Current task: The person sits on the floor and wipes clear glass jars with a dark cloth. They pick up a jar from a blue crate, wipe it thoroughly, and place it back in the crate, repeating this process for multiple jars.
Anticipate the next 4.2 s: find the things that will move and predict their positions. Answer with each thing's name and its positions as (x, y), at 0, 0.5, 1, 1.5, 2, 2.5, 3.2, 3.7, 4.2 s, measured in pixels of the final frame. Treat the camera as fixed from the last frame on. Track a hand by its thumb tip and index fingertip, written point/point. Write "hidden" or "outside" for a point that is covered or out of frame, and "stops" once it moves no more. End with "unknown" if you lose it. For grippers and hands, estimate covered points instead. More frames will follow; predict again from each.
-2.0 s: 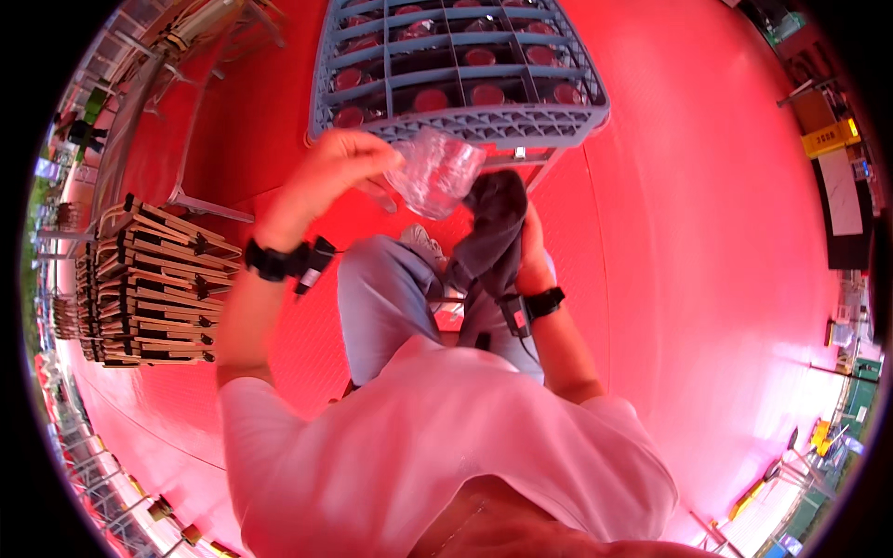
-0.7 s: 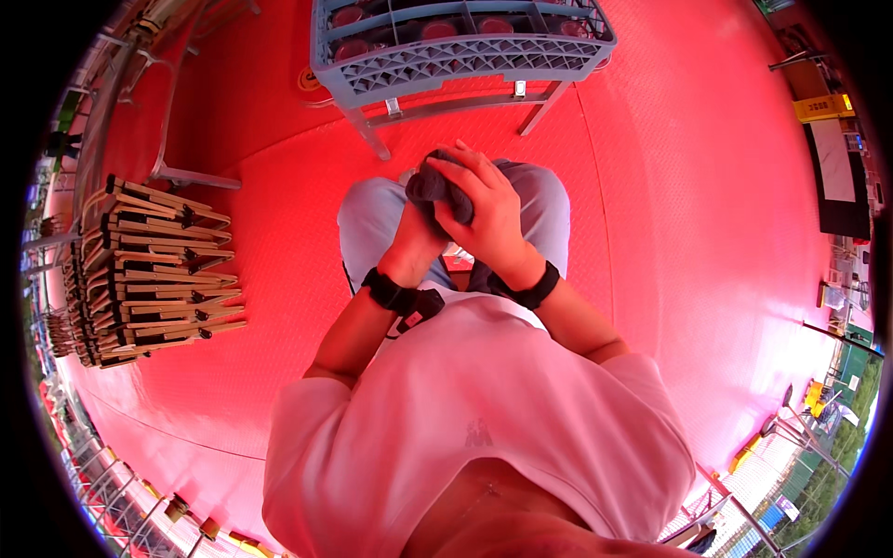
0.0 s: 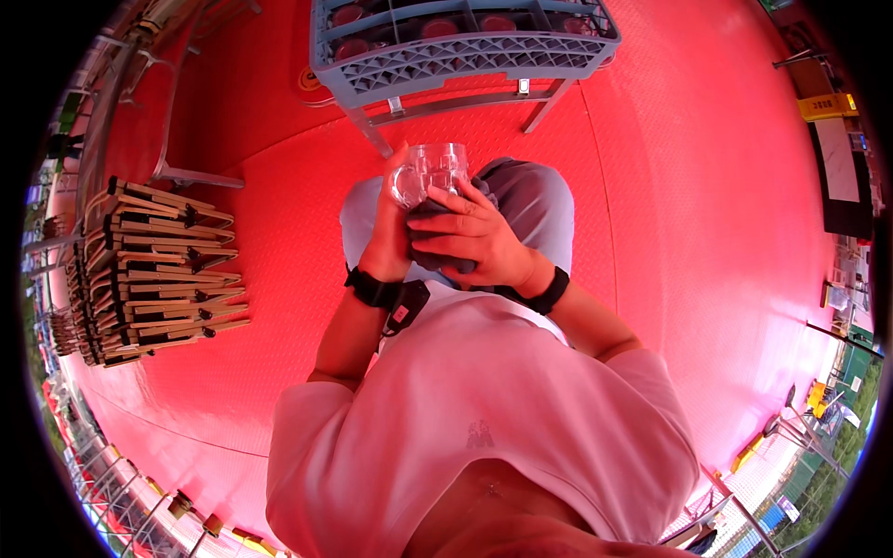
clear glass mug: (437, 174) (448, 178) (460, 181) (475, 188) (464, 187) (465, 198) (466, 213) (456, 205) (465, 192)
dark cloth: (444, 234) (455, 186) (477, 242) (513, 191) (526, 165) (454, 197) (503, 193) (495, 196) (469, 236)
left hand: (401, 158)/(441, 157) (410, 164)/(449, 148) (420, 170)/(450, 143) (439, 181)/(477, 159) (437, 175)/(466, 162) (438, 180)/(455, 170) (446, 183)/(463, 171) (433, 176)/(455, 167) (428, 183)/(473, 176)
right hand: (449, 259)/(425, 243) (467, 198)/(459, 150) (494, 178)/(472, 165) (520, 163)/(507, 147) (522, 161)/(522, 124) (461, 209)/(448, 172) (496, 168)/(491, 144) (496, 199)/(489, 162) (475, 255)/(460, 215)

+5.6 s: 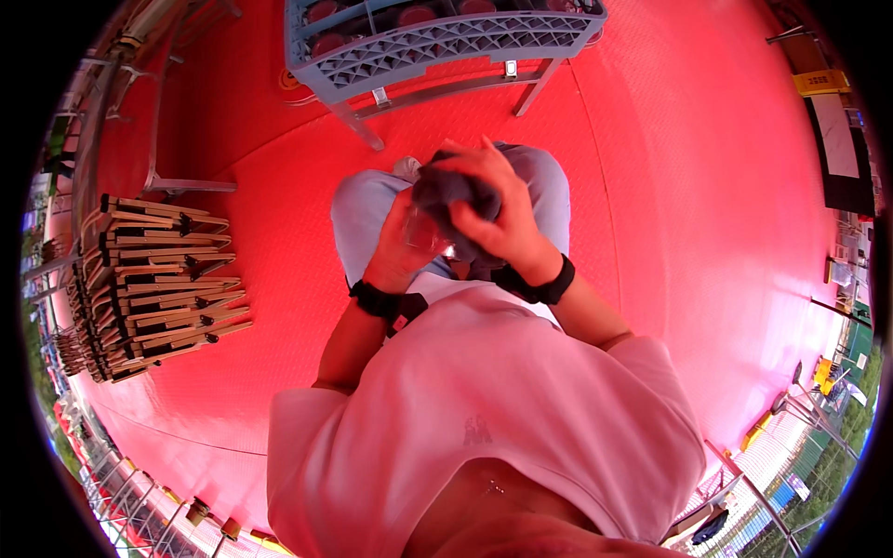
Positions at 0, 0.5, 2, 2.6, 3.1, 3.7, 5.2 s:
clear glass mug: (428, 229) (446, 213) (452, 224) (459, 193) (450, 196) (421, 169) hidden
dark cloth: (456, 204) (517, 156) (488, 187) (499, 176) (495, 171) (446, 238) (441, 208)
left hand: (408, 194)/(441, 179) (417, 179)/(465, 177) (452, 242)/(444, 170) (412, 169)/(446, 164) (435, 170)/(457, 155) (362, 147)/(418, 128) (481, 208)/(470, 174)
right hand: (458, 207)/(444, 172) (519, 152)/(516, 120) (473, 186)/(469, 161) (491, 171)/(492, 142) (485, 165)/(486, 135) (459, 258)/(434, 243) (443, 208)/(434, 177)

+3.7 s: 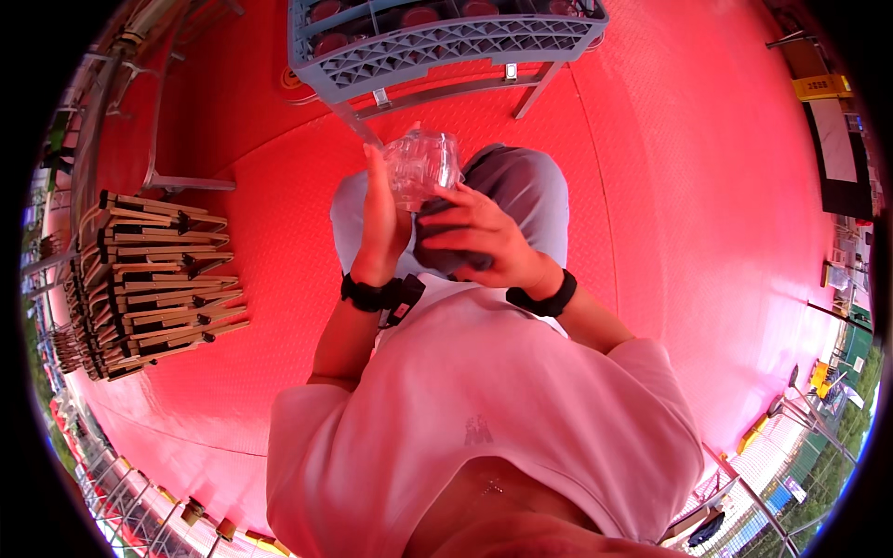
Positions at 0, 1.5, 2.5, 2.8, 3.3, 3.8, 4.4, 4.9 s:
clear glass mug: (423, 169) hidden (430, 213) (438, 229) (441, 219) (445, 218) (450, 216) (429, 212)
dark cloth: (446, 237) (442, 207) (461, 200) (467, 200) (479, 179) (453, 208) (476, 180) (464, 194)
left hand: (364, 146)/(420, 128) (481, 209)/(471, 174) (415, 165)/(454, 163) (429, 184)/(452, 183) (404, 176)/(441, 185) (410, 172)/(440, 166) (421, 167)/(453, 156) (408, 167)/(440, 157)
right hand: (459, 258)/(434, 243) (444, 207)/(436, 176) (462, 209)/(456, 175) (459, 199)/(456, 164) (471, 171)/(470, 144) (446, 212)/(443, 177) (466, 170)/(461, 148) (456, 186)/(447, 159)

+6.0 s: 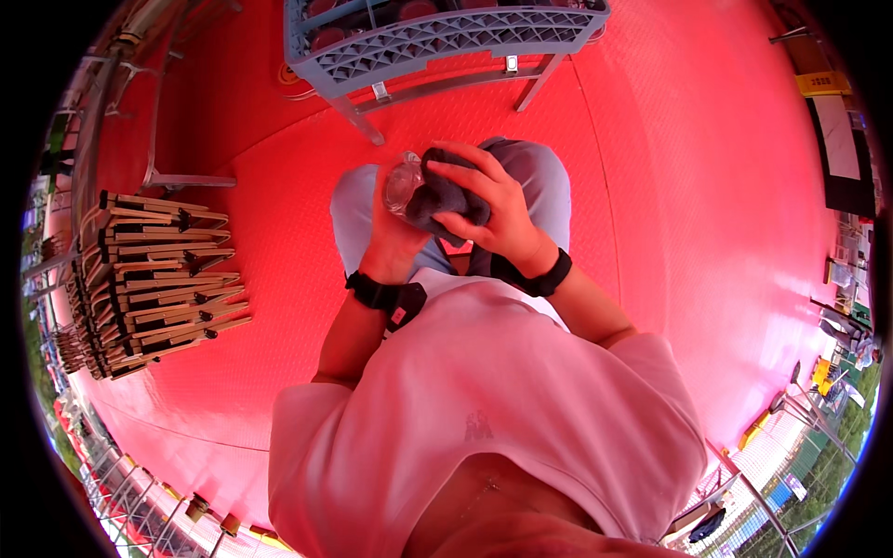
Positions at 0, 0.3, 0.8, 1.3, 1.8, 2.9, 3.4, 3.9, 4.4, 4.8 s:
clear glass mug: (409, 187) (415, 196) (408, 213) (446, 230) (436, 230) (407, 184) (399, 188) (390, 192) (380, 196) (387, 187)
dark cloth: (449, 199) (488, 185) (442, 196) (500, 185) (470, 199) (465, 201) (432, 179) (442, 216) (446, 195) (409, 199)
left hand: (384, 170)/(422, 156) (379, 153)/(431, 146) (411, 189)/(421, 154) (434, 174)/(468, 162) (417, 173)/(454, 164) (370, 160)/(410, 151) (373, 159)/(413, 143) (380, 217)/(426, 193) (333, 170)/(386, 159) (403, 187)/(416, 164)
right hand: (442, 214)/(436, 166) (489, 197)/(478, 161) (441, 193)/(426, 167) (493, 163)/(485, 152) (460, 195)/(450, 177) (464, 195)/(462, 163) (426, 201)/(421, 156) (441, 242)/(420, 186) (445, 217)/(435, 165) (422, 214)/(407, 166)

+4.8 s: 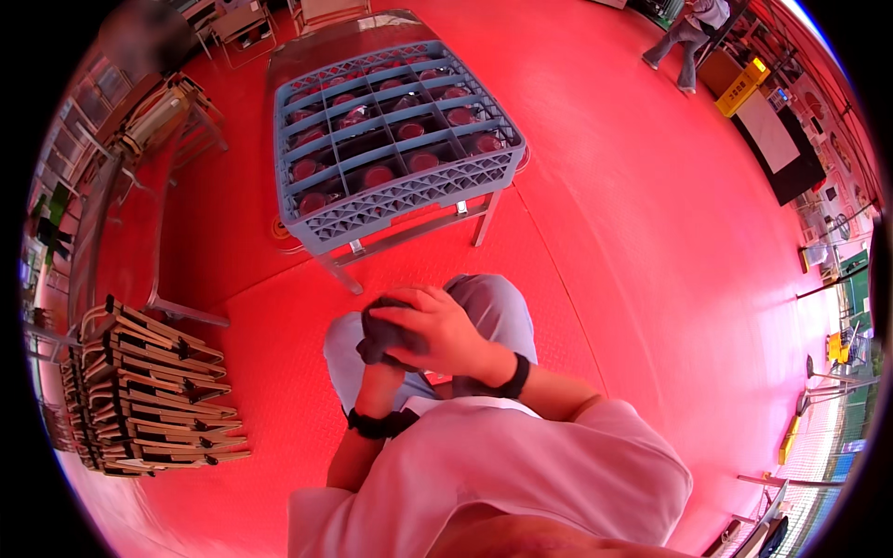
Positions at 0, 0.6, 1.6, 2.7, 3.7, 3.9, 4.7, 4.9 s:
clear glass mug: (373, 327) (380, 316) (384, 313) (376, 319) (393, 323) (394, 325) (393, 337) (393, 340)
dark cloth: (391, 333) (420, 322) (438, 320) (447, 283) (433, 304) (429, 304) (380, 319) (393, 314)
left hand: (386, 327)/(394, 307) (343, 300)/(377, 285) (336, 296)/(380, 279) (333, 305)/(369, 289) (361, 295)/(400, 281) (364, 296)/(404, 281) (371, 304)/(395, 290) (363, 300)/(391, 287)
right hand: (402, 344)/(387, 308) (424, 334)/(421, 301) (438, 319)/(429, 292) (466, 245)/(459, 248) (444, 306)/(416, 276) (429, 300)/(408, 267) (391, 332)/(370, 304) (394, 327)/(382, 295)

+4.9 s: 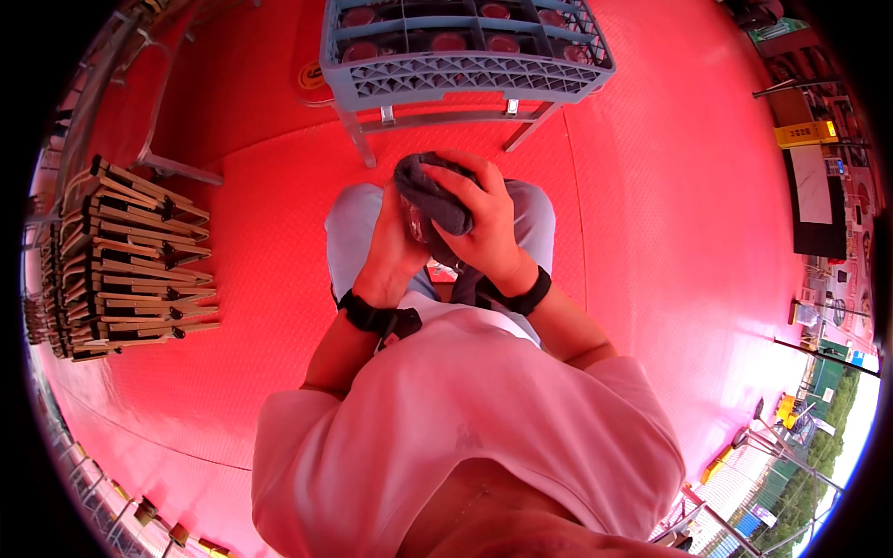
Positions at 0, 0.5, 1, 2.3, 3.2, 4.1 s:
clear glass mug: (419, 226) (413, 194) (439, 237) (442, 246) (413, 229) (414, 196)
dark cloth: (435, 195) (472, 204) (463, 200) (471, 215) (451, 198) (438, 215)
left hand: (396, 171)/(432, 164) (370, 168)/(418, 155) (436, 205)/(442, 175) (414, 217)/(442, 191) (402, 201)/(424, 186) (394, 178)/(428, 168)
right hand: (430, 211)/(430, 170) (469, 214)/(471, 182) (458, 210)/(452, 177) (456, 200)/(441, 191) (443, 202)/(444, 160) (430, 229)/(445, 170)

